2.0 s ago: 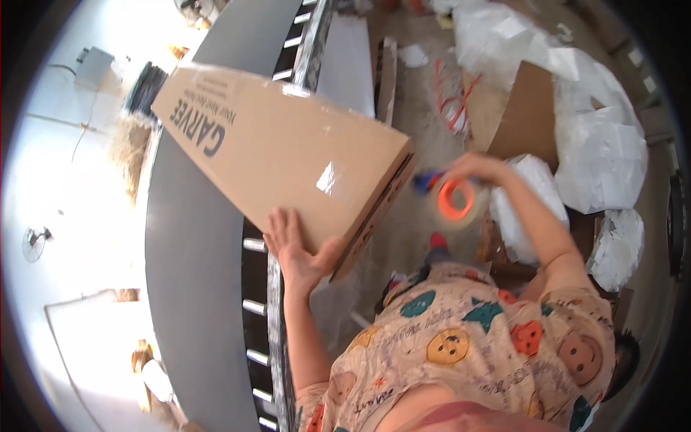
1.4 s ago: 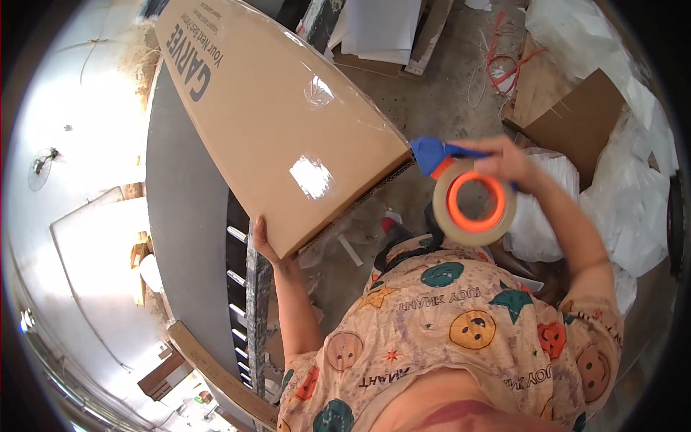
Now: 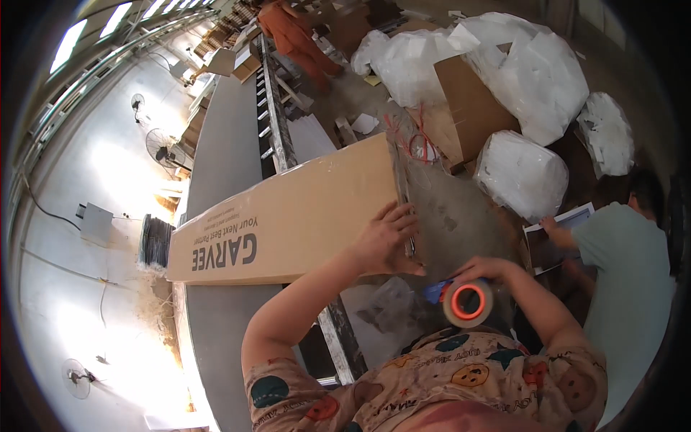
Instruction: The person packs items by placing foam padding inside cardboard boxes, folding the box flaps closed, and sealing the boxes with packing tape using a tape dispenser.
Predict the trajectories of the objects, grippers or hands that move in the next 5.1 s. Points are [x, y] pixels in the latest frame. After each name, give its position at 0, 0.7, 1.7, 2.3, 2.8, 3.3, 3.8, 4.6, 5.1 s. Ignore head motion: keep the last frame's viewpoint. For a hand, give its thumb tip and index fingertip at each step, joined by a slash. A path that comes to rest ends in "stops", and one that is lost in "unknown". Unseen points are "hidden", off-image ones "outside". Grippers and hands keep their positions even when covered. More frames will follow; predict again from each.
taped long GARVEE cardboard box: [297, 221] [334, 167] [344, 272] [310, 259] [310, 267] [296, 245] [218, 335] stops
blue and orange tape dispenser: [464, 300] [397, 141] [439, 364] [470, 334] [499, 257] [468, 188] [420, 149] [415, 136] [401, 143]
long white foam sheet: [310, 138] [310, 138] [310, 138] [310, 138] [310, 138] [310, 138] [310, 138] [318, 171] [323, 167]
left hand: [414, 261]/[419, 222] [372, 153]/[373, 149] [405, 167]/[397, 164] [437, 309]/[434, 290] [420, 189]/[410, 183] [426, 194]/[419, 195] [369, 159]/[366, 167] [327, 212]/[314, 216] [315, 210]/[309, 215]
right hand: [456, 281]/[450, 280] [385, 125]/[382, 137] [451, 355]/[445, 331] [462, 323]/[455, 317] [497, 241]/[491, 244] [474, 174]/[461, 185] [421, 137]/[420, 154] [416, 128]/[415, 145] [401, 139]/[401, 149]

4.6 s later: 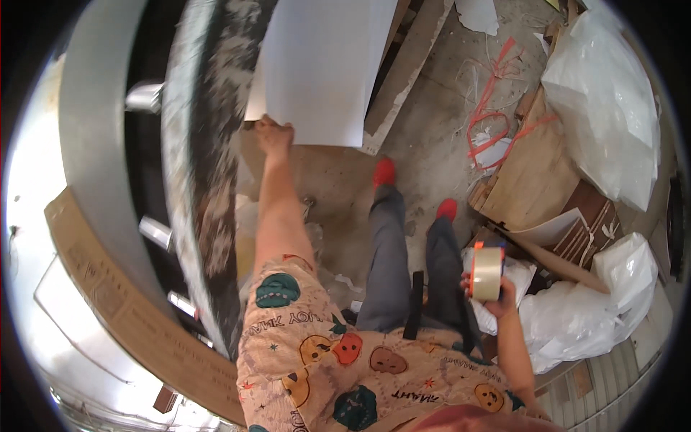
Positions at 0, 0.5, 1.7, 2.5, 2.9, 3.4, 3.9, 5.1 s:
blue and orange tape dispenser: [486, 271] [471, 239] [580, 82] hidden hidden hidden hidden hidden
long white foam sheet: [318, 65] [340, 38] hidden hidden hidden hidden hidden hidden
left hand: [286, 126]/[261, 115] [269, 105]/[256, 103] [433, 353]/[410, 316] unknown
right hand: [496, 281]/[473, 267] [477, 248]/[461, 237] [567, 85]/[552, 73] unknown

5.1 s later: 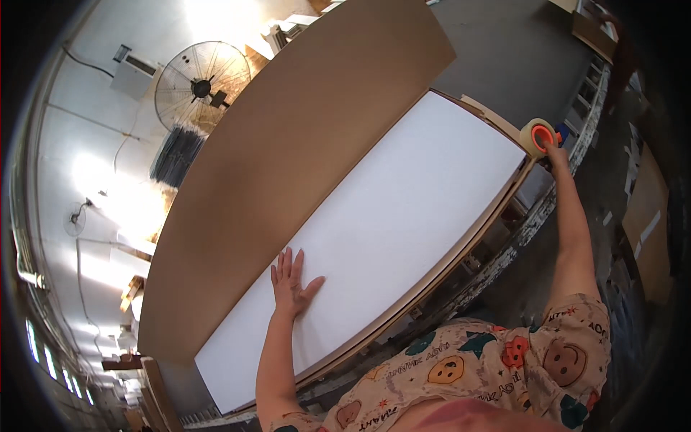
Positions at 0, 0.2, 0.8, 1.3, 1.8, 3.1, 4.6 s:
blue and orange tape dispenser: [542, 137] [516, 126] hidden hidden hidden hidden hidden
long white foam sheet: [367, 243] [348, 262] [305, 305] [296, 310] [277, 323] [238, 346] [319, 280]
long GARVEE cardboard box with lid flap: [362, 243] [362, 243] [362, 243] [362, 243] [362, 243] [362, 243] [328, 281]
left hand: [317, 277]/[299, 253] [310, 280]/[293, 261] [246, 313]/[231, 311] [247, 338]/[227, 337] [276, 380]/[244, 362] [272, 345]/[260, 336] [306, 331]/[277, 316]
right hand: [541, 140]/[542, 149] [519, 128]/[525, 140] [375, 194]/[355, 181] [361, 211]/[340, 194] [336, 331]/[301, 329] [268, 336]/[249, 326] [235, 160]/[223, 130]

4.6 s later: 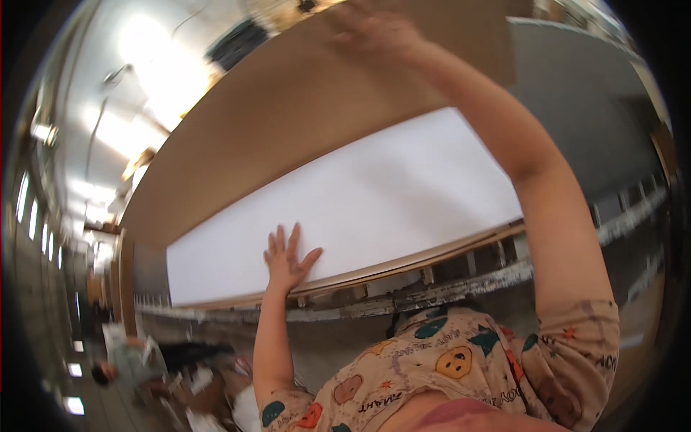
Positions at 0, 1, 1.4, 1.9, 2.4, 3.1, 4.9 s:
long white foam sheet: [345, 211] [259, 276] stops
long GARVEE cardboard box with lid flap: [345, 216] [296, 215] [282, 219] [289, 219] [296, 234] [270, 223] [280, 225]
left hand: [314, 258]/[290, 230] [277, 254]/[264, 242] [254, 284]/[250, 284] [248, 281]/[240, 266] [246, 268]/[253, 262] [220, 290]/[217, 283] [204, 294]/[198, 293]
right hand: [331, 49]/[330, 16] [411, 35]/[410, 20] [422, 245]/[417, 214] [398, 248]/[403, 224] [404, 239]/[410, 223] [277, 260]/[279, 245] [240, 271]/[237, 254]

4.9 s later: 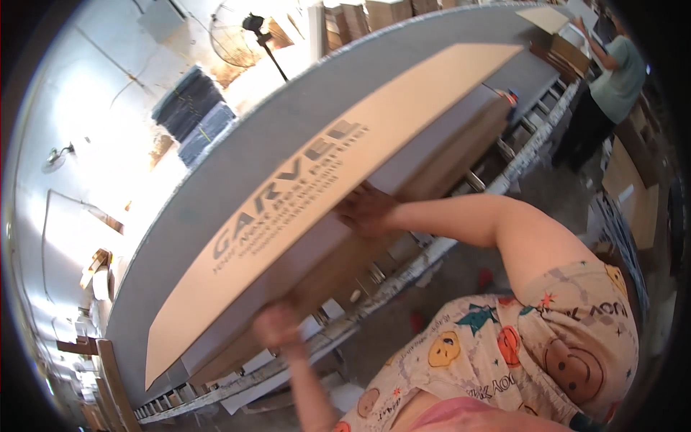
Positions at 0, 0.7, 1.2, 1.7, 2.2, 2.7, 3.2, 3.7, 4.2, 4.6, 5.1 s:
blue and orange tape dispenser: [509, 99] [509, 99] [509, 99] [509, 99] [509, 99] [509, 99] [509, 99] [479, 134] [512, 178] [430, 132] [507, 231]
long GARVEE cardboard box with lid flap: [324, 216] [371, 180] [350, 197] [364, 195] [364, 187] [353, 195] [367, 175] [368, 178] [350, 205] [331, 225] [345, 216]
left hand: [269, 313]/[258, 314] [359, 253]/[346, 245] [403, 209]/[384, 194] [427, 191]/[413, 178] [434, 186]/[417, 167] [426, 193]/[411, 180] [423, 196]/[413, 163] [412, 198]/[410, 168] [417, 190]/[414, 167] [419, 188]/[419, 168] [407, 193]/[411, 173]
right hand: [343, 221]/[330, 204] [437, 122]/[424, 106] [440, 123]/[418, 103] [444, 166]/[421, 153] [410, 138]/[398, 119] [351, 109]/[352, 106] [366, 125]/[359, 122] [469, 132]/[478, 147] [521, 170]/[507, 166] [405, 120]/[418, 113] [506, 211]/[497, 209]

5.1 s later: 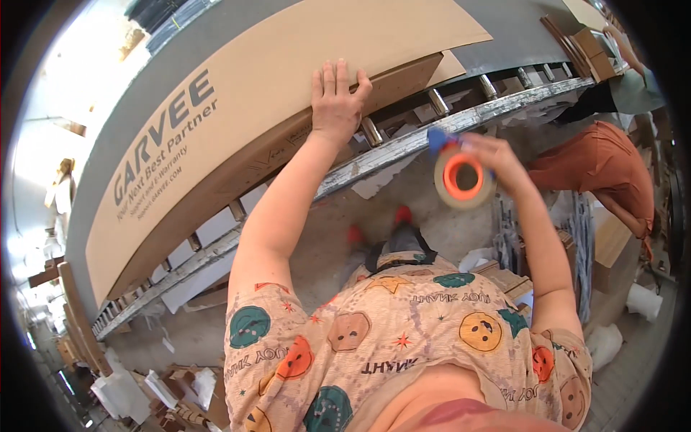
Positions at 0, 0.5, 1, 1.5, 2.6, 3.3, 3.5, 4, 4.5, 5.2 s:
blue and orange tape dispenser: [461, 173] [462, 115] [444, 87] [404, 83] [352, 71] [339, 78] [335, 80] [346, 102] [353, 132] [357, 141]
long GARVEE cardboard box with lid flap: [270, 108] [265, 107] [272, 106] [240, 128] stops
left hand: [354, 94]/[363, 73] [344, 100]/[353, 78] [389, 100]/[369, 88] [384, 58]/[382, 48] [335, 36]/[341, 37] [333, 68]/[348, 54] [336, 86]/[342, 61] [325, 117]/[310, 86] [314, 114]/[300, 92] [327, 108]/[331, 59]
right hand: [468, 151]/[459, 144] [487, 97]/[451, 94] [480, 78]/[445, 73] [447, 73]/[416, 74] [377, 78]/[385, 63] [343, 86]/[363, 73] [340, 88]/[358, 73] [332, 90]/[348, 78] [345, 146]/[354, 114] [343, 138]/[348, 120]

